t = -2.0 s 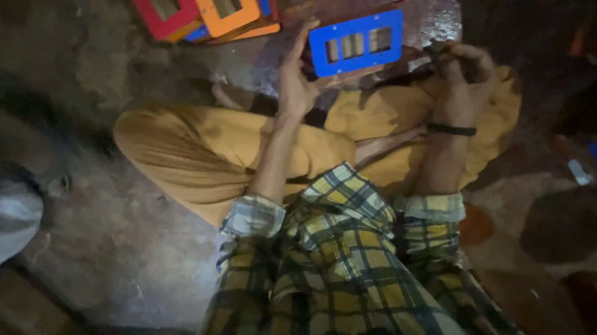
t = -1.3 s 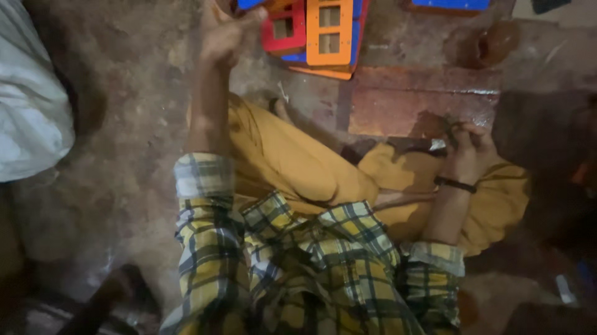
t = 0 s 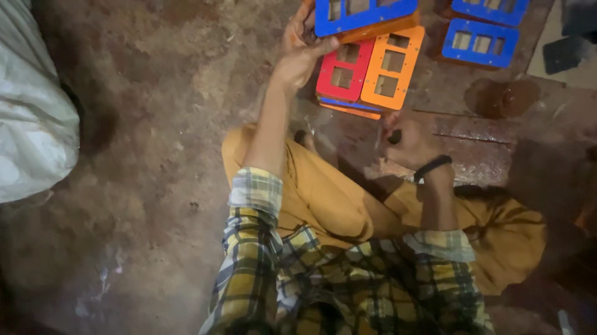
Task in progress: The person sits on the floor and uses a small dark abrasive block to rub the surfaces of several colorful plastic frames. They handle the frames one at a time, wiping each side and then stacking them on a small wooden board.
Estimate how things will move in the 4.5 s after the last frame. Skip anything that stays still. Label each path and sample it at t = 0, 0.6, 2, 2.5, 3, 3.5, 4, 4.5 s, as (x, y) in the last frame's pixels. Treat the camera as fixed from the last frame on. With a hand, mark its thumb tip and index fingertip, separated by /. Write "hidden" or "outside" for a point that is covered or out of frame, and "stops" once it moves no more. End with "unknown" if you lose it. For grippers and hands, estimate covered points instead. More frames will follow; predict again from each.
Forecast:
small dark abrasive block: (395, 137) (414, 123) (462, 167) (501, 96) (490, 98) (512, 96) (511, 91) (429, 149)
blue three-slot frame: (366, 11) (350, 22) (381, 32) (381, 32) (381, 32) (381, 32) (381, 32) hidden
blue three-slot frame: (479, 43) (479, 43) hidden (484, 58) (450, 134) (433, 148) (433, 152) (441, 152)
left hand: (342, 41)/outside (342, 55)/(309, 9) unknown
right hand: (384, 145)/(388, 134) (402, 132)/(415, 121) (470, 175)/(474, 168) (497, 96)/(508, 86) (491, 93)/(495, 87) (515, 97)/(523, 91) (512, 86)/(525, 82) (424, 154)/(426, 141)

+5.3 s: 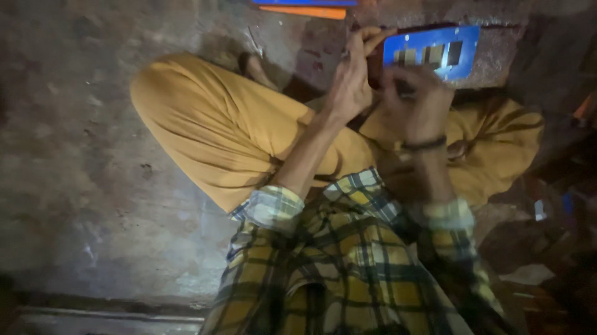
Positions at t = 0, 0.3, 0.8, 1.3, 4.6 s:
small dark abrasive block: (403, 88) (398, 94) (463, 91) (404, 101) (381, 57)
blue three-slot frame: (431, 56) (430, 56) (425, 57) (419, 59) (434, 60)
left hand: (358, 67)/(370, 27) (362, 68)/(368, 32) (387, 87)/(379, 30) (383, 79)/(373, 30) (379, 78)/(368, 23)
right hand: (394, 74)/(392, 65) (392, 82)/(391, 68) (428, 77)/(432, 69) (413, 79)/(425, 72) (381, 55)/(404, 40)

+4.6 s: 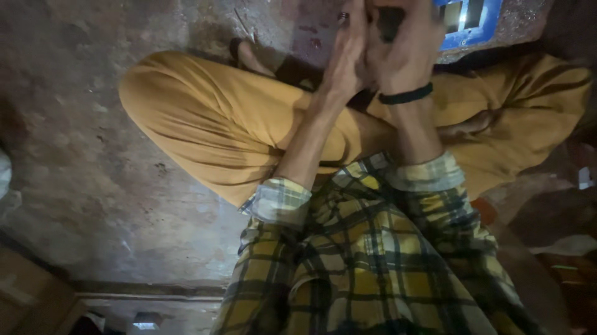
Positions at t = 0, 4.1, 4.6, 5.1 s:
small dark abrasive block: (389, 22) (460, 74) (509, 58) (412, 33)
blue three-slot frame: (452, 19) (388, 56) (421, 45) (440, 33)
left hand: (389, 48)/outside (375, 65)/(351, 22) (386, 63)/(359, 22) (359, 50)/(362, 6)
right hand: (389, 20)/outside (456, 75)/(482, 70) (496, 45)/(511, 44) (410, 19)/(417, 19)

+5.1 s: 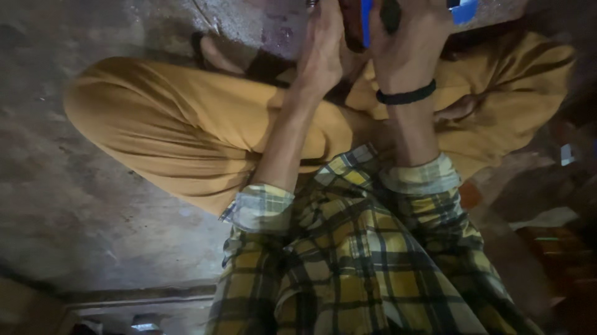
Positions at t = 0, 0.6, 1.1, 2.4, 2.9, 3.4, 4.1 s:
small dark abrasive block: (390, 15) (464, 41) (476, 9) hidden outside outside (474, 26)
blue three-slot frame: (420, 11) (413, 1) (395, 5) outside stops
blue three-slot frame: hidden hidden hidden outside outside outside (471, 54)
left hand: (336, 35)/outside (374, 44)/outside (370, 38)/outside outside unknown
right hand: outside (445, 27)/(451, 16) (462, 9)/(474, 4) outside outside outside (457, 23)/(475, 11)

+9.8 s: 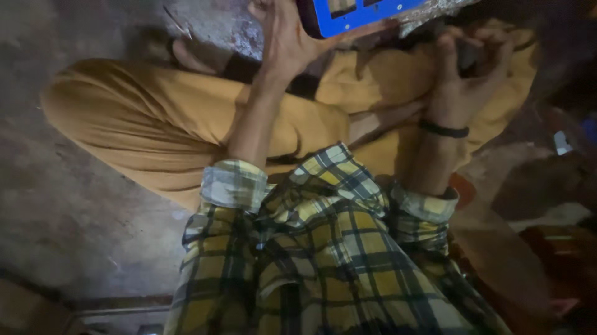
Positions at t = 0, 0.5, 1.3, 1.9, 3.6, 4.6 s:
small dark abrasive block: (469, 54) (440, 18) outside outside outside (378, 30)
blue three-slot frame: (366, 10) outside (330, 3) (327, 3) outside hidden
blue three-slot frame: hidden hidden hidden hidden outside (368, 16)
left hand: (348, 27)/outside (353, 40)/outside (334, 57)/(277, 23) (317, 54)/(264, 20) outside (335, 39)/outside
right hand: (438, 38)/(470, 32) (449, 27)/(470, 12) (455, 13)/outside (468, 8)/(472, 5) (445, 7)/outside (363, 37)/(372, 17)

